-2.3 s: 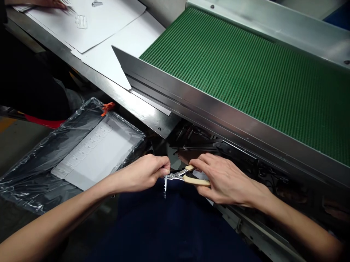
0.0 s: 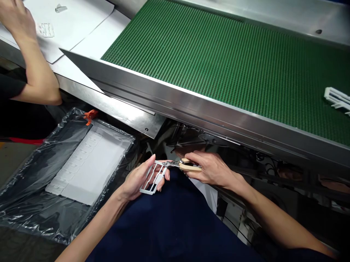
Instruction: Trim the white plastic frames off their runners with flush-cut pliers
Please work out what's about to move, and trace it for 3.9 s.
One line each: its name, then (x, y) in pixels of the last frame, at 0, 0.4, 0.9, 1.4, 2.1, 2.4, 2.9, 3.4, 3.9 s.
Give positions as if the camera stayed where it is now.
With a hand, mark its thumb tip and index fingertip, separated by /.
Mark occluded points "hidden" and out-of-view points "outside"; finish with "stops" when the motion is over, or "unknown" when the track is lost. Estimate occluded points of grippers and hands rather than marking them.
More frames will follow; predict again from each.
white plastic frame: (154, 178) (154, 170) (154, 164) (153, 162) (167, 157) (162, 156) (160, 153) hidden hidden
flush-cut pliers with beige handles: (182, 164) (191, 154) (191, 159) (189, 161) (181, 152) (185, 152) (183, 149) (154, 127) (137, 113)
left hand: (155, 157)/(171, 164) (153, 150)/(171, 154) (153, 146)/(170, 150) (151, 145)/(167, 148) (160, 144)/(165, 150) (155, 143)/(160, 148) (157, 145)/(163, 144) (125, 141)/(129, 147) (90, 61)/(84, 61)
right hand: (189, 171)/(186, 164) (187, 159)/(187, 157) (186, 164)/(186, 160) (181, 166)/(183, 164) (168, 163)/(165, 159) (174, 163)/(174, 160) (170, 159)/(173, 155) unknown

